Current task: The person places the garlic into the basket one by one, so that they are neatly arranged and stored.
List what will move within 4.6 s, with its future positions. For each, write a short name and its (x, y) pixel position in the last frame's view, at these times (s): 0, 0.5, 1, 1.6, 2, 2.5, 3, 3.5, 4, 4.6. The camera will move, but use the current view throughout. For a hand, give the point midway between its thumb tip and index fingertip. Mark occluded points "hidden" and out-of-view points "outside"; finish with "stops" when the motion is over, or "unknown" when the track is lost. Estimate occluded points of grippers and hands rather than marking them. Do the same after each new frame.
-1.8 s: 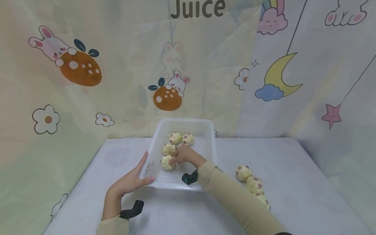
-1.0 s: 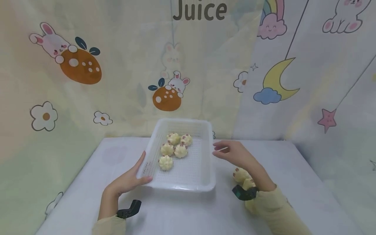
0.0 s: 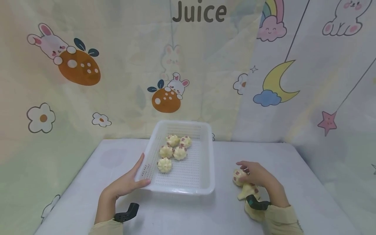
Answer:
pale garlic bulb with purple spots: (239, 177) (237, 175) (236, 174) (233, 171) (231, 165) (226, 159) (222, 152) (206, 150) (194, 152) (188, 157)
right hand: (239, 174) (237, 175) (235, 174) (233, 170) (232, 163) (227, 159) (224, 153) (208, 150) (195, 151) (190, 155)

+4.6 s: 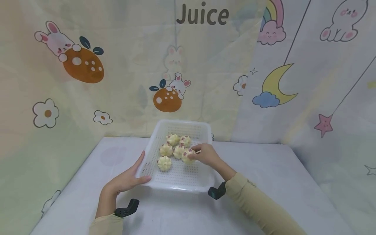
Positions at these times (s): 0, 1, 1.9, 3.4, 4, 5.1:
pale garlic bulb with purple spots: (189, 155) (187, 153) (185, 167) (179, 162) stops
right hand: (190, 154) (189, 151) (186, 165) (183, 161) (189, 151) (249, 177)

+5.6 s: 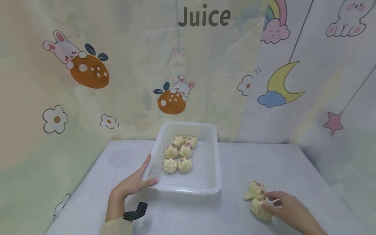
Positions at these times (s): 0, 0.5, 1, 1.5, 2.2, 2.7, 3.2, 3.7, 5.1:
pale garlic bulb with purple spots: (261, 209) (261, 209) (260, 210) (257, 215) (255, 217) (254, 217) (248, 207) (237, 193) (208, 169)
right hand: (264, 202) (263, 208) (262, 209) (258, 215) (257, 219) (258, 219) (252, 210) (241, 196) (209, 169)

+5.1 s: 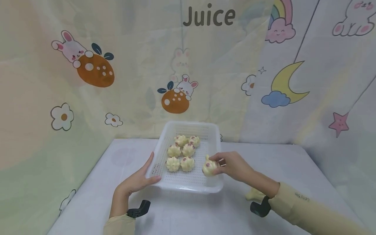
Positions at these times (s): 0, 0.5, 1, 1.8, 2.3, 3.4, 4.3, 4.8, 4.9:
pale garlic bulb with purple spots: (210, 168) (202, 164) (196, 163) (185, 162) (180, 164) (185, 179) (184, 179) (180, 179) (179, 179)
right hand: (212, 169) (203, 165) (197, 163) (186, 161) (182, 163) (186, 180) (187, 181) (188, 184) (188, 184)

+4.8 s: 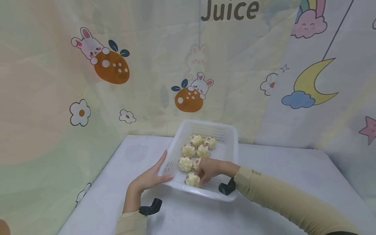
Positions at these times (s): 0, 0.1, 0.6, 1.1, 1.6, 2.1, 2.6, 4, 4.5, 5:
pale garlic bulb with purple spots: (193, 180) (192, 180) (184, 178) stops
pale garlic bulb with purple spots: (279, 205) (279, 205) (279, 205) (279, 205) (279, 205) (279, 205) (279, 205) (277, 209) (273, 207) (266, 196)
right hand: (201, 185) (200, 185) (192, 186) (200, 174) (236, 162) (271, 173) (277, 186) (277, 199) (273, 200) (268, 190)

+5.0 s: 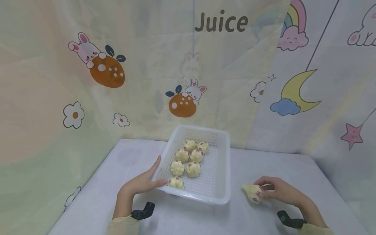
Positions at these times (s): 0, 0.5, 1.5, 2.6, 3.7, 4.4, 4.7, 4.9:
pale garlic bulb with purple spots: (253, 193) (251, 187) (244, 177) (231, 169) (214, 169) (207, 178) (204, 182) (202, 183)
right hand: (258, 192) (255, 185) (249, 176) (236, 167) (216, 170) (208, 179) (205, 182) (203, 183)

